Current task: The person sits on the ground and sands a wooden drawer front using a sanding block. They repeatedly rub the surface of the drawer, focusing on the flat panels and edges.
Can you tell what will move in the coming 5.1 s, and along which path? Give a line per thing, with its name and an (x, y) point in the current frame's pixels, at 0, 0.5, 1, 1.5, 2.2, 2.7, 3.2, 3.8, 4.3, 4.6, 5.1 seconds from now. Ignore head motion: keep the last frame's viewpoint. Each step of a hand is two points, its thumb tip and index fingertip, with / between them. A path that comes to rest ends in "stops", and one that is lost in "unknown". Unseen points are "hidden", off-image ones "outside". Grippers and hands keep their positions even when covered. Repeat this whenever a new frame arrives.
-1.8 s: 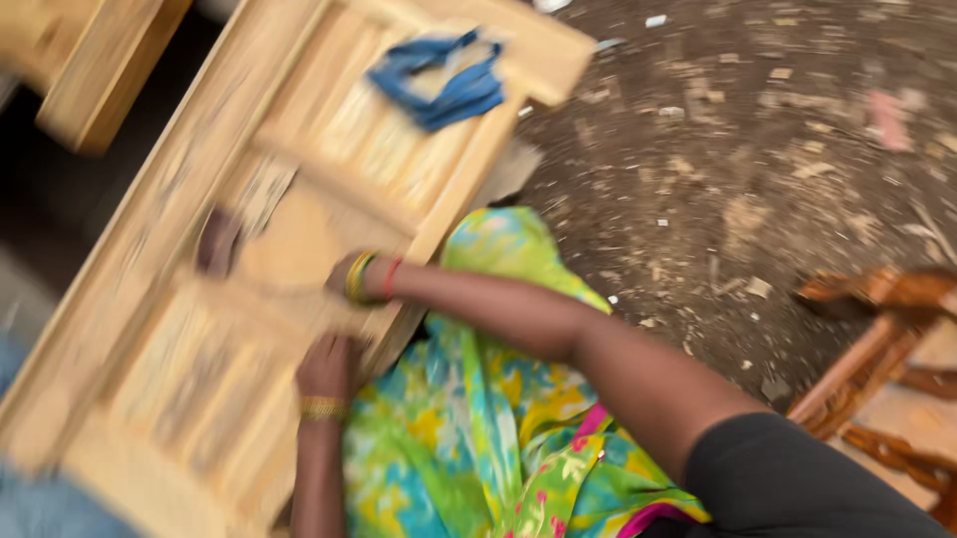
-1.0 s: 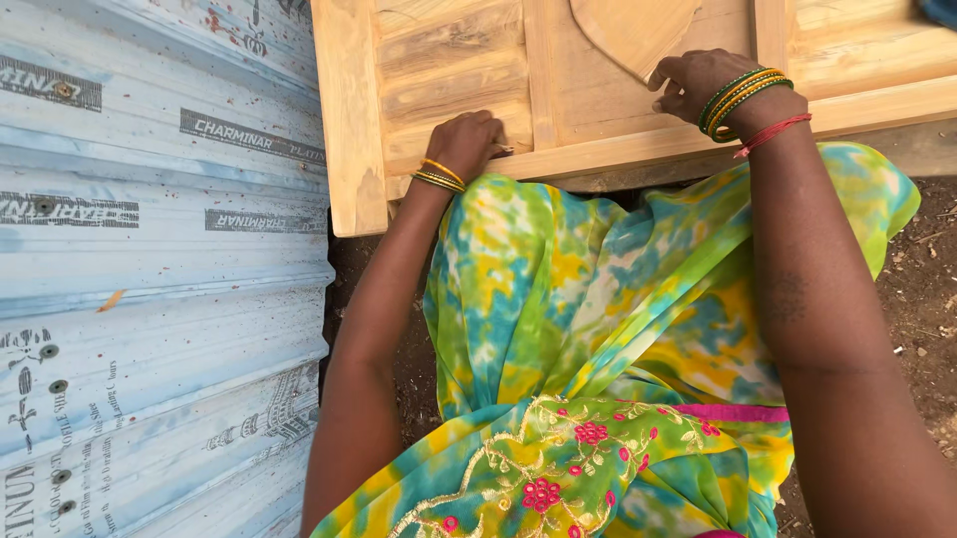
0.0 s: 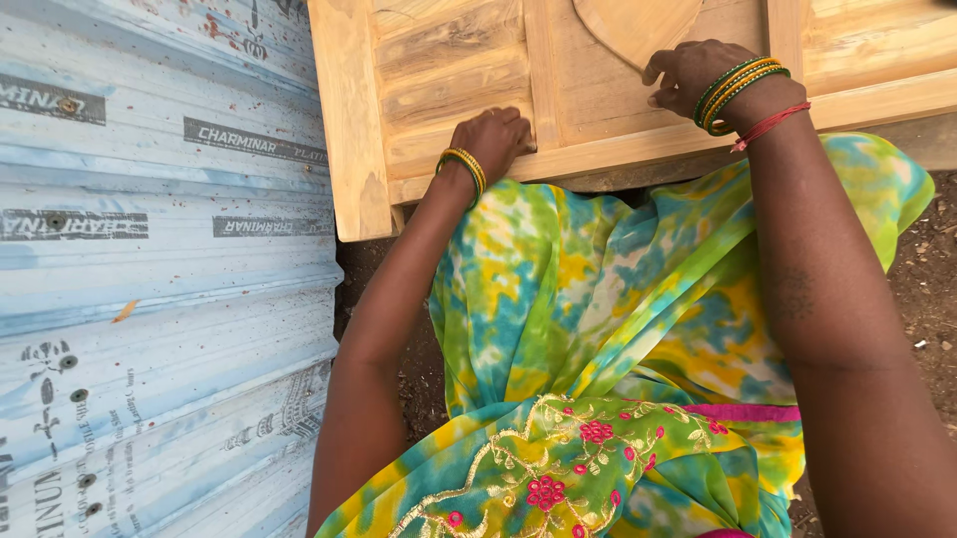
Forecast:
small folded brown sandpaper piece: (528, 143) (425, 112) (467, 56) (497, 55) (526, 66) (535, 67) (534, 81) (536, 87) (536, 87) (538, 77) (514, 32)
left hand: (524, 145)/(518, 141) (427, 113)/(417, 112) (463, 54)/(460, 50) (495, 56)/(488, 49) (524, 66)/(524, 62) (531, 74)/(531, 65) (531, 66)/(524, 68) (533, 74)/(525, 78) (533, 70)/(524, 72) (534, 61)/(523, 64) (518, 28)/(505, 30)
right hand: (656, 101)/(657, 81) (653, 105)/(657, 85) (656, 96)/(658, 77) (662, 85)/(661, 64) (668, 79)/(667, 59) (665, 81)/(666, 60) (665, 81)/(666, 61) (665, 81)/(668, 60) (662, 83)/(662, 62) (662, 81)/(662, 59) (668, 82)/(672, 59)

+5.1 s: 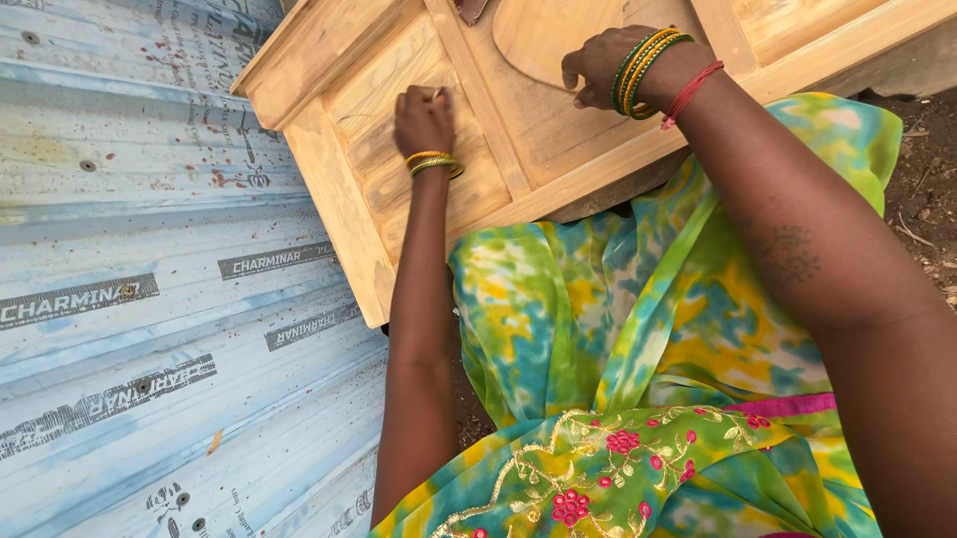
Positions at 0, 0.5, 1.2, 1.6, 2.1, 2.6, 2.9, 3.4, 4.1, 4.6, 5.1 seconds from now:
small folded brown sandpaper piece: (438, 97) (465, 111) (416, 149) (377, 150) hidden hidden hidden hidden hidden hidden hidden
left hand: (440, 93)/(429, 99) (457, 116)/(459, 106) (412, 154)/(411, 146) (375, 152)/(371, 149) (351, 175)/(343, 172) (366, 191)/(354, 187) (365, 188)/(353, 187) (366, 191)/(354, 184) (365, 184)/(351, 178) (316, 119)/(316, 121) (329, 130)/(328, 128)
right hand: (578, 103)/(578, 81) (586, 103)/(583, 83) (582, 105)/(580, 86) (579, 102)/(578, 85) (581, 104)/(580, 83) (568, 122)/(565, 106) (571, 130)/(569, 112) (560, 134)/(557, 118) (563, 122)/(563, 106) (561, 124)/(561, 106) (559, 115)/(556, 97)

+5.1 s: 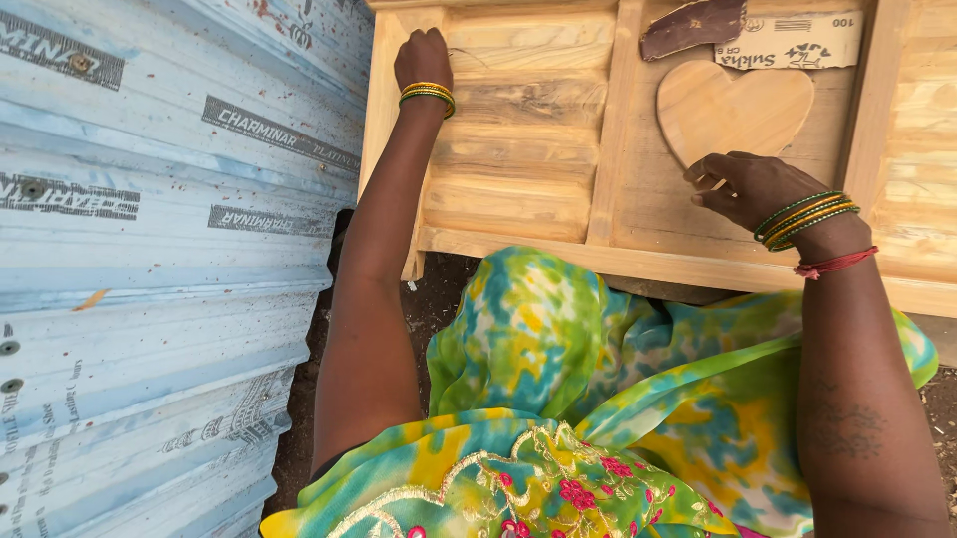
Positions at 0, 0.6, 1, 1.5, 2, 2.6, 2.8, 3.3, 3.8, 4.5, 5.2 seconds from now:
small folded brown sandpaper piece: hidden hidden (592, 79) (480, 75) (530, 69) (615, 102) (608, 75) (603, 74) (602, 157) (659, 200) (685, 209)
left hand: (431, 57)/(431, 54) (441, 74)/(430, 62) (590, 83)/(587, 75) (481, 77)/(479, 73) (531, 69)/(529, 62) (615, 106)/(602, 101) (612, 80)/(599, 82) (599, 75)/(591, 75) (605, 150)/(597, 138) (553, 204)/(531, 185) (411, 214)/(414, 229)

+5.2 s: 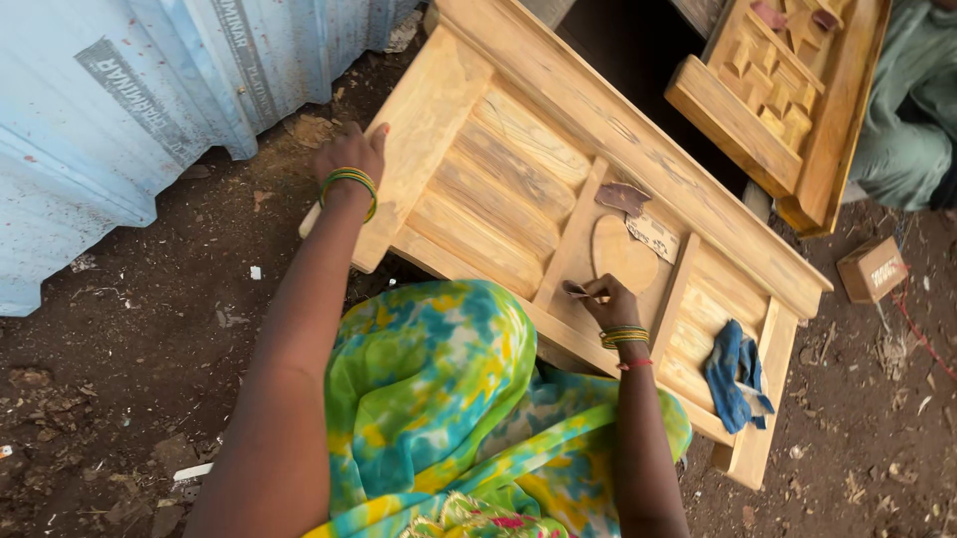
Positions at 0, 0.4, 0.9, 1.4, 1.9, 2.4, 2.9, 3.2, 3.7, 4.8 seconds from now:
small folded brown sandpaper piece: (579, 290) (556, 128) (507, 98) (498, 100) (543, 138) (586, 170) (584, 172) (583, 173) (501, 96) (547, 155)
left hand: (381, 125)/(350, 135) (392, 133)/(371, 156) (390, 132)/(368, 154) (388, 137)/(369, 159) (386, 140)/(366, 161) (386, 135)/(365, 153) (388, 136)/(366, 153) (382, 140)/(362, 157) (381, 142)/(361, 162) (391, 138)/(372, 157)
right hand: (581, 291)/(591, 285) (565, 139)/(568, 132) (522, 105)/(514, 99) (518, 104)/(517, 105) (551, 139)/(552, 141) (577, 160)/(586, 162) (517, 102)/(512, 97) (585, 169)/(593, 166) (511, 103)/(516, 105) (553, 154)/(553, 151)

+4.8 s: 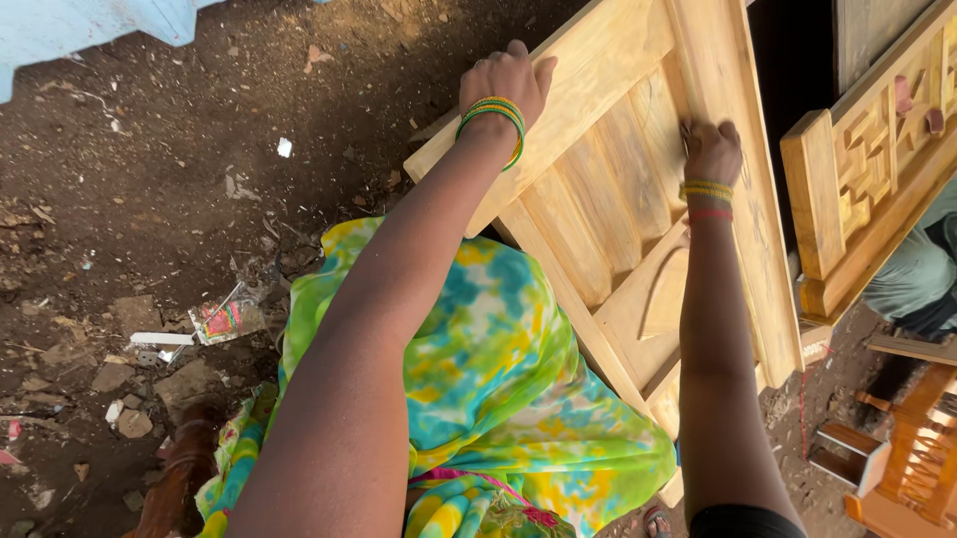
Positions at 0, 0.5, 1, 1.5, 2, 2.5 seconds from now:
small folded brown sandpaper piece: (688, 134) (674, 62) (692, 99) (668, 56) (660, 87) (711, 266)
left hand: (549, 58)/(513, 72) (554, 59)/(516, 71) (559, 49)/(521, 66) (566, 38)/(526, 51) (591, 44)/(546, 53) (569, 46)/(525, 46)
right hand: (696, 136)/(697, 133) (689, 66)/(689, 64) (698, 89)/(710, 98) (684, 38)/(684, 50) (669, 82)/(668, 84) (709, 280)/(709, 277)

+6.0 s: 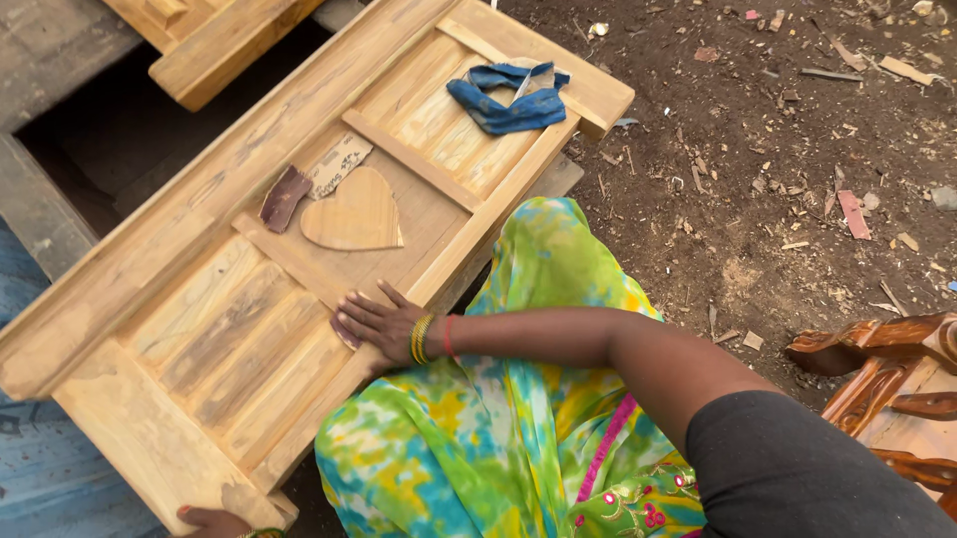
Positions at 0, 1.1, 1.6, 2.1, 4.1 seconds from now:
small folded brown sandpaper piece: (344, 327) (343, 333) (274, 291) (239, 264) hidden
left hand: (173, 497)/(168, 527) (183, 527)/outside (180, 532)/outside (189, 529)/outside (193, 531)/outside
right hand: (368, 374)/(342, 315) (367, 367)/(338, 315) (290, 321)/(270, 269) (249, 285)/(235, 245) unknown

